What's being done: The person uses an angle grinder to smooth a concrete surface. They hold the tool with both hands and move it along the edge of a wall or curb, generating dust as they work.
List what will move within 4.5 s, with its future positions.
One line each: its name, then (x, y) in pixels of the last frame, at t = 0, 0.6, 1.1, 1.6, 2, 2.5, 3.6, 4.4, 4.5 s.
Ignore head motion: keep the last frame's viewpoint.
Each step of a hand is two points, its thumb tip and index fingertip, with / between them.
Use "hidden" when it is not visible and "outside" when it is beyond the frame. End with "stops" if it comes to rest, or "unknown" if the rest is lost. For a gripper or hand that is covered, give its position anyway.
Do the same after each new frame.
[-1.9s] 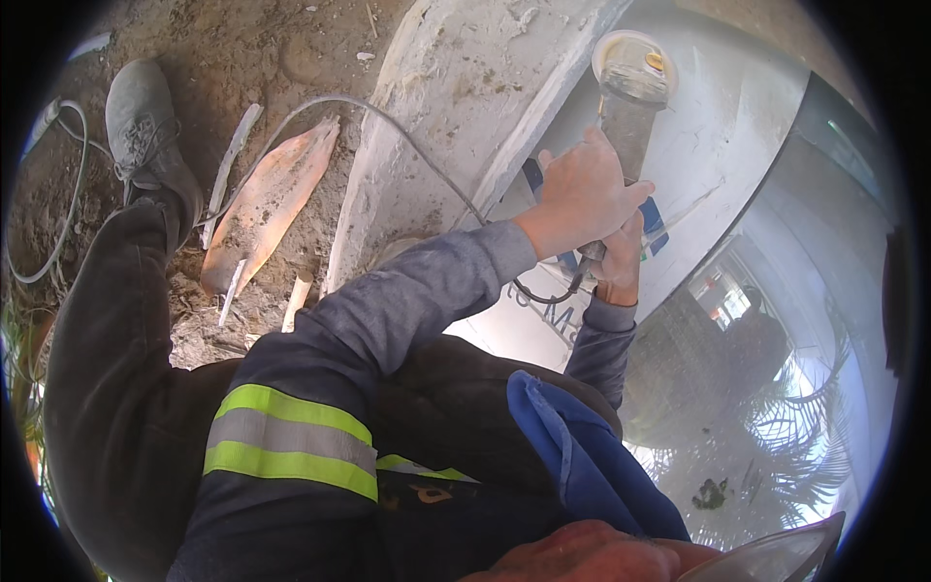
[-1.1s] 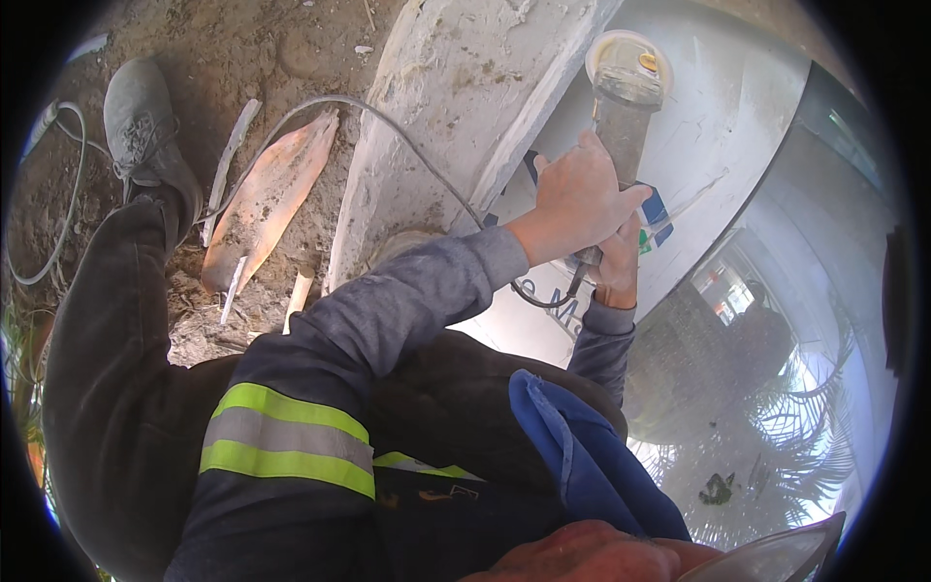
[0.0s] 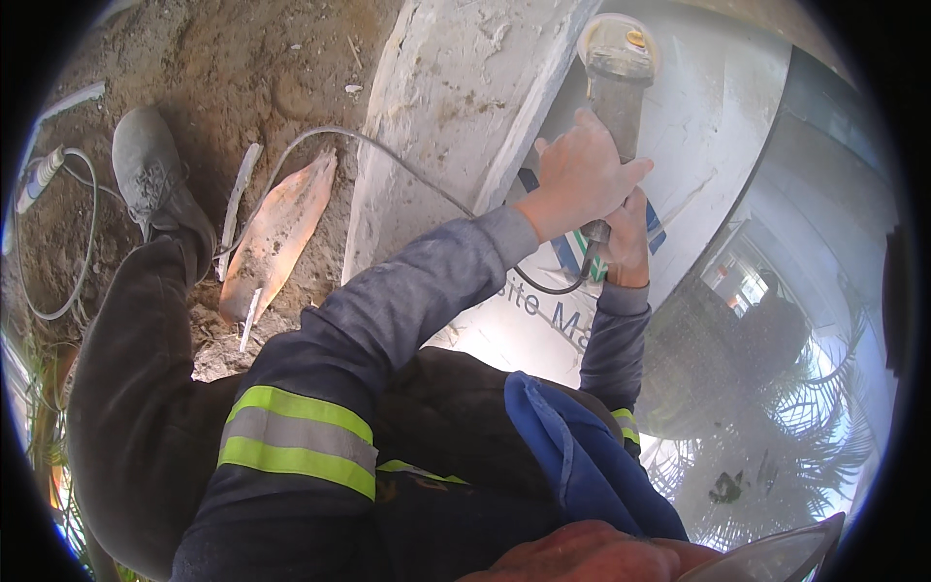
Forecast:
corded angle grinder: (612, 124) (624, 96) (631, 82) (633, 70) (634, 69) (630, 86) (636, 72) (630, 87) (631, 88)
left hand: (646, 170)/(586, 141) (657, 142)/(596, 110) (666, 128)/(603, 98) (669, 116)/(607, 86) (662, 111)/(612, 91) (657, 132)/(642, 121) (664, 111)/(650, 110) (657, 127)/(643, 120) (658, 126)/(643, 119)
right hand: (590, 203)/(584, 188) (609, 167)/(593, 152) (616, 151)/(605, 142) (620, 139)/(609, 131) (622, 137)/(607, 127) (617, 160)/(601, 145) (627, 138)/(610, 127) (615, 155)/(601, 144) (615, 153)/(602, 143)

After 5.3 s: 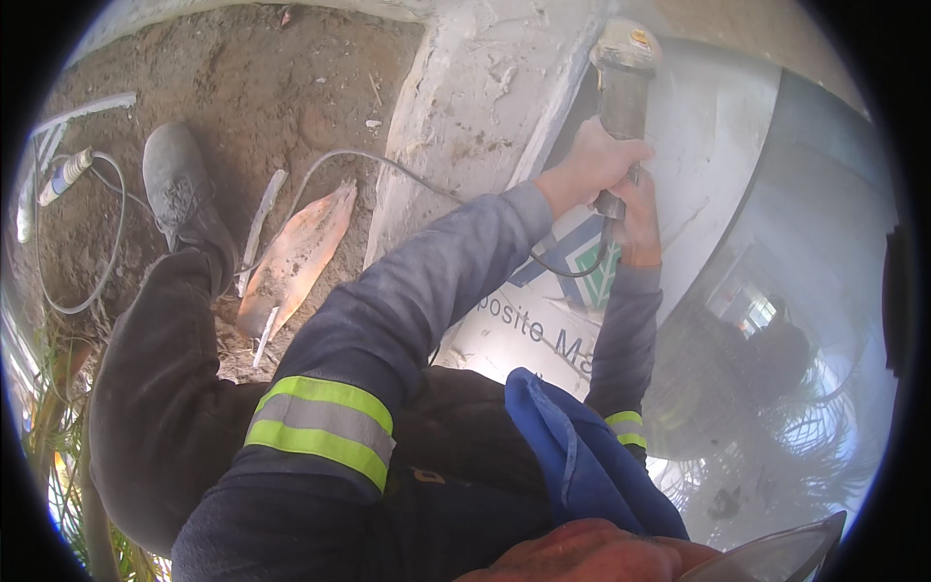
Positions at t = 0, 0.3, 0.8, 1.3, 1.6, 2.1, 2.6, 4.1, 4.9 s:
corded angle grinder: (621, 113) (620, 112) (616, 109) (620, 123) (620, 132) (619, 126) (617, 118) (611, 134) (608, 152)
left hand: (649, 150)/(637, 146) (647, 145)/(634, 139) (642, 145)/(630, 139) (646, 158)/(633, 150) (646, 170)/(633, 162) (645, 160)/(632, 156) (645, 155)/(631, 149) (638, 169)/(624, 164) (633, 190)/(621, 179)
right hand: (610, 175)/(598, 169) (609, 171)/(596, 164) (605, 170)/(593, 164) (608, 189)/(596, 181) (607, 199)/(595, 189) (607, 190)/(595, 182) (605, 182)/(593, 174) (595, 200)/(586, 189) (590, 221)/(582, 207)

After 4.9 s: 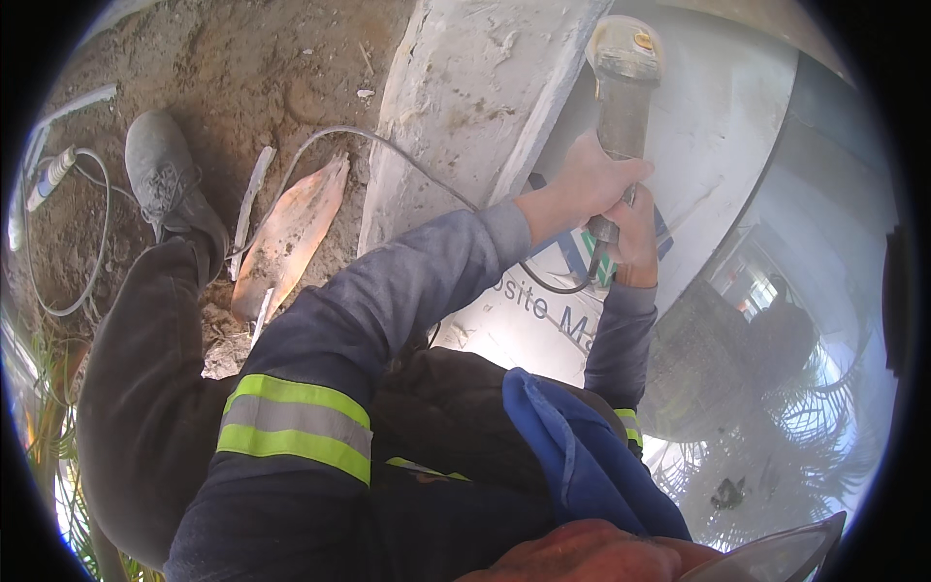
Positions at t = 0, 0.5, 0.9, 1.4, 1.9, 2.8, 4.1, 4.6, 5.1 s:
corded angle grinder: (620, 124) (618, 99) (615, 114) (617, 133) (616, 123) (612, 127) (613, 145) (613, 146) (610, 121)
left hand: (646, 165)/(633, 153) (646, 141)/(632, 135) (644, 154)/(632, 144) (644, 175)/(629, 159) (643, 165)/(627, 151) (641, 169)/(626, 151) (643, 188)/(629, 173) (644, 188)/(629, 172) (641, 165)/(628, 155)
right hand: (599, 195)/(591, 180) (599, 170)/(590, 159) (596, 184)/(588, 168) (598, 206)/(591, 191) (597, 195)/(587, 181) (595, 201)/(586, 186) (596, 221)/(588, 205) (599, 222)/(589, 207) (595, 197)/(586, 183)

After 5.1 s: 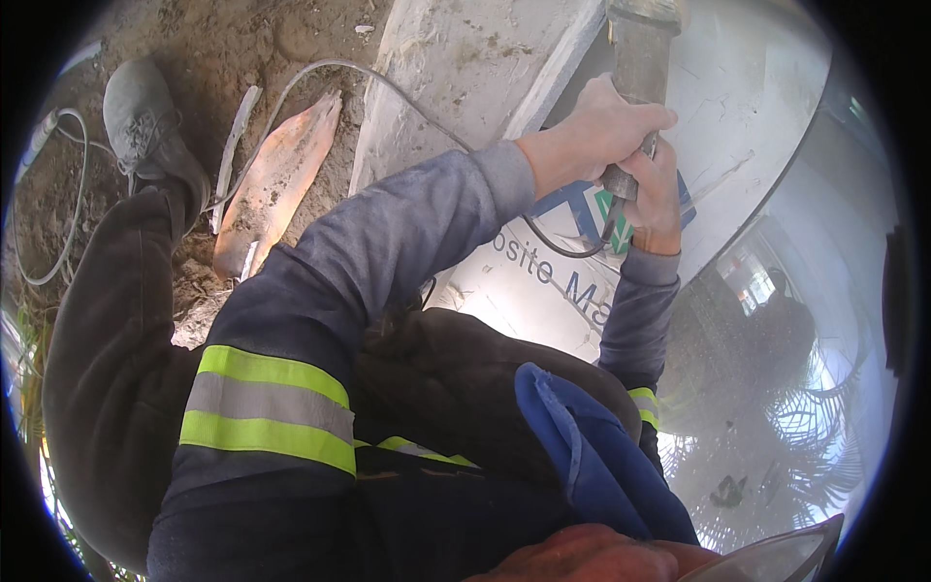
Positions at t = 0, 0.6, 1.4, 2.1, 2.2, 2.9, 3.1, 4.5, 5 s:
corded angle grinder: (637, 73) (638, 79) (636, 70) (637, 115) (637, 119) (636, 112) (638, 100) (632, 105) (629, 131)
left hand: (670, 123)/(655, 112) (667, 125)/(653, 114) (666, 121)/(651, 114) (664, 163)/(650, 146) (663, 168)/(649, 148) (664, 161)/(651, 144) (667, 148)/(655, 137) (661, 154)/(645, 137) (654, 182)/(640, 158)
right hand: (617, 151)/(607, 137) (615, 155)/(604, 145) (619, 153)/(605, 138) (614, 203)/(600, 178) (614, 208)/(599, 178) (613, 203)/(603, 177) (614, 196)/(606, 170) (611, 191)/(602, 167) (600, 214)/(597, 186)

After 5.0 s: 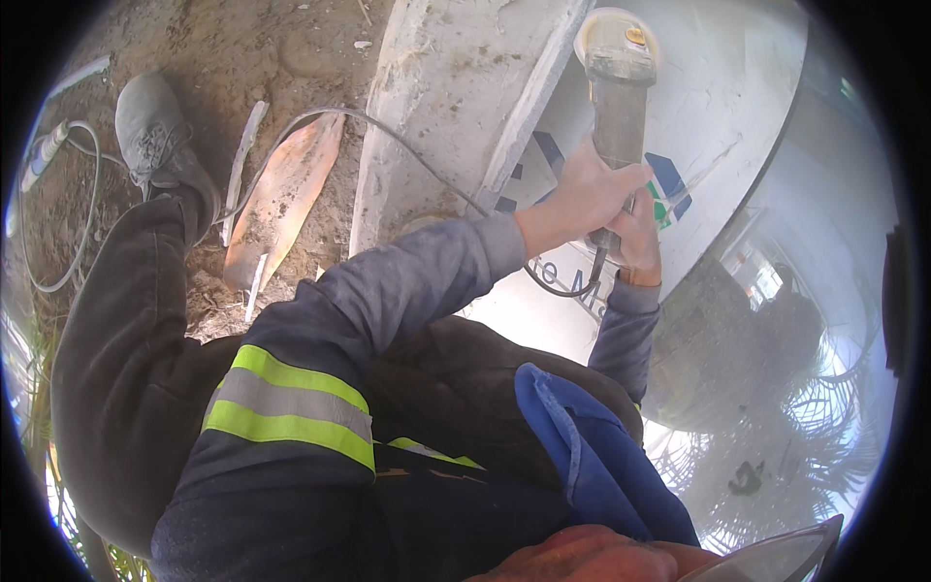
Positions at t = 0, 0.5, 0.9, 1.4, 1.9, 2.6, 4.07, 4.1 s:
corded angle grinder: (618, 125) (617, 90) (617, 123) (616, 98) (614, 125) (613, 113) (613, 128) (612, 125)
left hand: (646, 171)/(631, 151) (648, 136)/(633, 125) (650, 165)/(636, 147) (648, 137)/(633, 125) (644, 167)/(631, 149) (644, 151)/(629, 136) (644, 173)/(623, 147) (644, 167)/(623, 142)
right hand: (597, 206)/(592, 181) (608, 174)/(596, 160) (602, 206)/(596, 185) (603, 179)/(592, 165) (598, 207)/(592, 189) (598, 192)/(591, 177) (595, 209)/(592, 188) (595, 204)/(592, 183)

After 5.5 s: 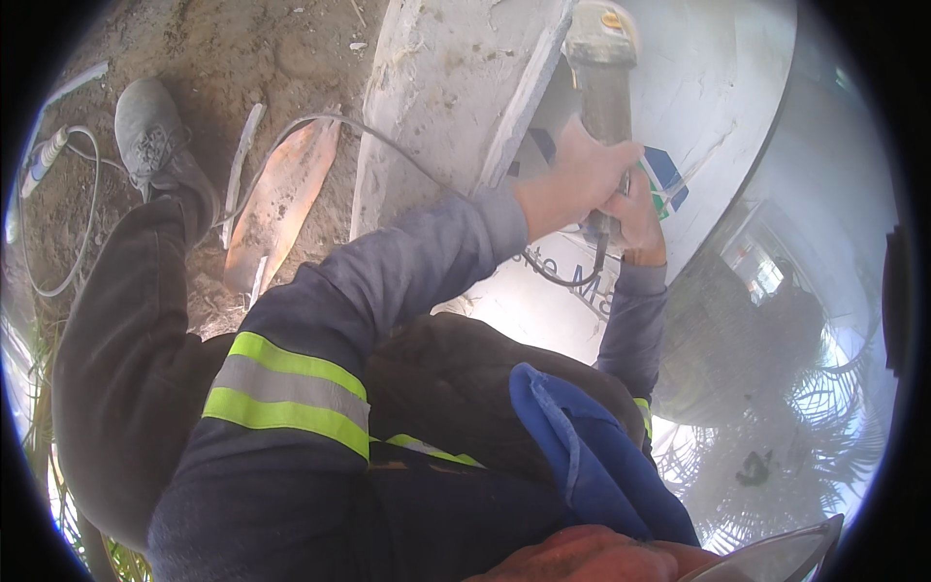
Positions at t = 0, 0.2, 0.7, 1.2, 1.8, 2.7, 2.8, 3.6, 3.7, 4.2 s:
corded angle grinder: (604, 112) (607, 136) (604, 109) (605, 137) (601, 110) (597, 124) (598, 129) (593, 110) (597, 129) (594, 130)
left hand: (635, 149)/(612, 131) (636, 177)/(615, 154) (638, 146)/(614, 129) (636, 179)/(616, 155) (635, 150)/(609, 131) (626, 159)/(610, 142) (627, 172)/(610, 154) (626, 153)/(605, 136) (625, 171)/(605, 150) (623, 172)/(605, 156)
right hand: (594, 192)/(588, 173) (591, 219)/(587, 194) (592, 191)/(588, 171) (588, 219)/(585, 189) (586, 197)/(581, 178) (582, 206)/(576, 187) (580, 218)/(576, 194) (580, 199)/(576, 179) (579, 215)/(576, 192) (578, 218)/(573, 193)

